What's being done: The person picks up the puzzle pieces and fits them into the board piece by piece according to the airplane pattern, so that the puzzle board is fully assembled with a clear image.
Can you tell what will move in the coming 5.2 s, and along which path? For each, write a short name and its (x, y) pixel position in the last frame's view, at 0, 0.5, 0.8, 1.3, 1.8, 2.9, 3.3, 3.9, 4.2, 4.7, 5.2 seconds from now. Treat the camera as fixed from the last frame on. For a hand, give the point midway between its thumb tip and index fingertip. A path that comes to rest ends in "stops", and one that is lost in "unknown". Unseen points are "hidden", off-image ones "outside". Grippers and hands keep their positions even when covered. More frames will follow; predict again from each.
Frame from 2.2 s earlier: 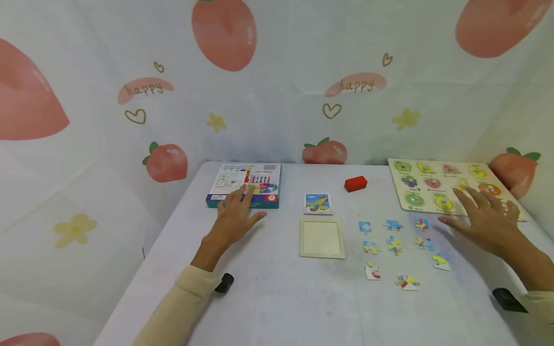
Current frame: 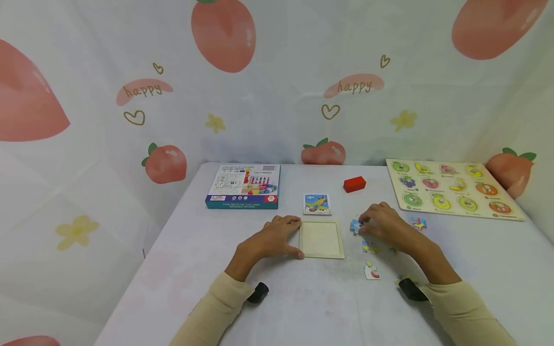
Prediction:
blue sky corner puzzle piece with cloud: (356, 226) (325, 229) (312, 230) stops
blue sky edge puzzle piece: (391, 225) (391, 225) (391, 225) (391, 225) (391, 225) (391, 225) (392, 225) (391, 225) (390, 224) (364, 224) (338, 226)
right hand: (357, 229) (326, 232) (314, 232) (309, 229) (310, 228) (373, 228) (390, 227) (393, 229) (392, 228) (365, 226) (339, 228)

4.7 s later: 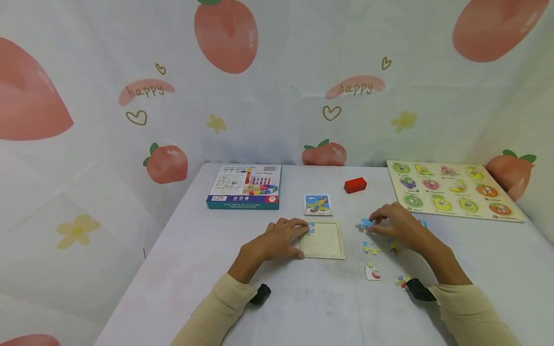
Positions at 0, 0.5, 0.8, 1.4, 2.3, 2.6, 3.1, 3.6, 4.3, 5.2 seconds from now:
blue sky edge puzzle piece: (365, 225) (339, 226) (326, 228) stops
right hand: (366, 227) (340, 229) (328, 230) (321, 230) (320, 232) (320, 231) (320, 230) (344, 224) (407, 223) (424, 227)

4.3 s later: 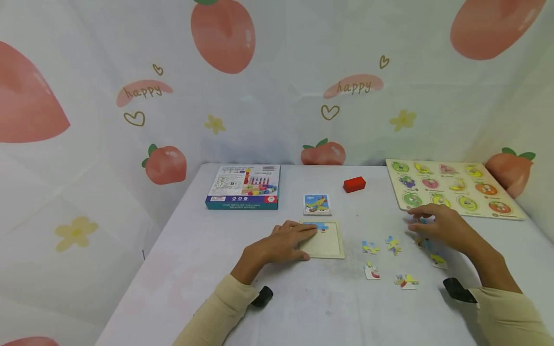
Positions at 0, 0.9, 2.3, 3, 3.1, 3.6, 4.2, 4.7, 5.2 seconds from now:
corner puzzle piece with red airplane tail: (422, 222) (420, 224) (386, 221) (343, 223) (338, 225) (330, 229) stops
right hand: (407, 222) (424, 226) (389, 222) (343, 226) (339, 227) (331, 231) stops

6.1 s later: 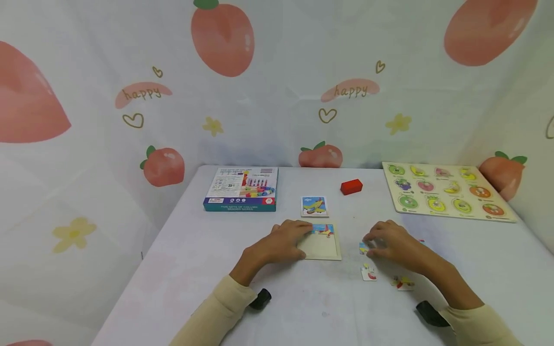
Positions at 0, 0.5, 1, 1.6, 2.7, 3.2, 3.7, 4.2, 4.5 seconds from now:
blue and yellow edge puzzle piece: (364, 248) (365, 249) (362, 247) (332, 240) (306, 241) stops
right hand: (363, 252) (367, 254) (364, 254) (335, 242) (307, 243) stops

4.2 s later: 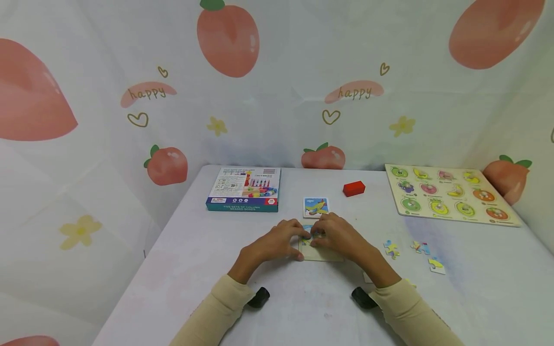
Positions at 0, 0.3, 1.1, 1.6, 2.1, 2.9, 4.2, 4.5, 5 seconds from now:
center puzzle piece with yellow airplane body: (392, 249) (392, 249) (392, 249) (392, 249) (393, 250) (390, 248) (322, 242) (318, 240) (317, 241)
right hand: (309, 242) (310, 242) (364, 247) (389, 251) (394, 255) (392, 254) (325, 246) (321, 245) (319, 245)

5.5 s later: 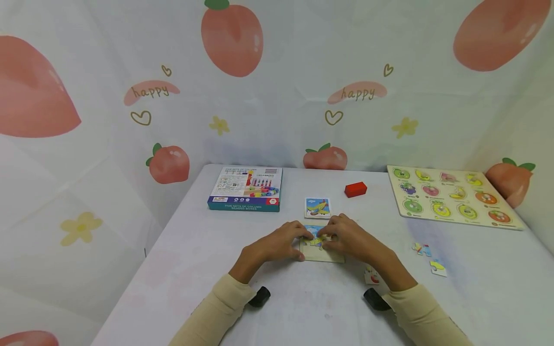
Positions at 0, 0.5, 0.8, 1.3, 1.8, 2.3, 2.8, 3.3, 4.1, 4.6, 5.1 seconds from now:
blue edge puzzle piece with red and yellow marks: (422, 250) (422, 250) (422, 250) (422, 250) (422, 250) (422, 250) (422, 250) (423, 249) (387, 242) (350, 241) (332, 241)
right hand: (319, 245) (319, 244) (320, 243) (324, 241) (368, 243) (417, 251) (426, 254) (427, 253) (390, 246) (353, 244) (335, 246)

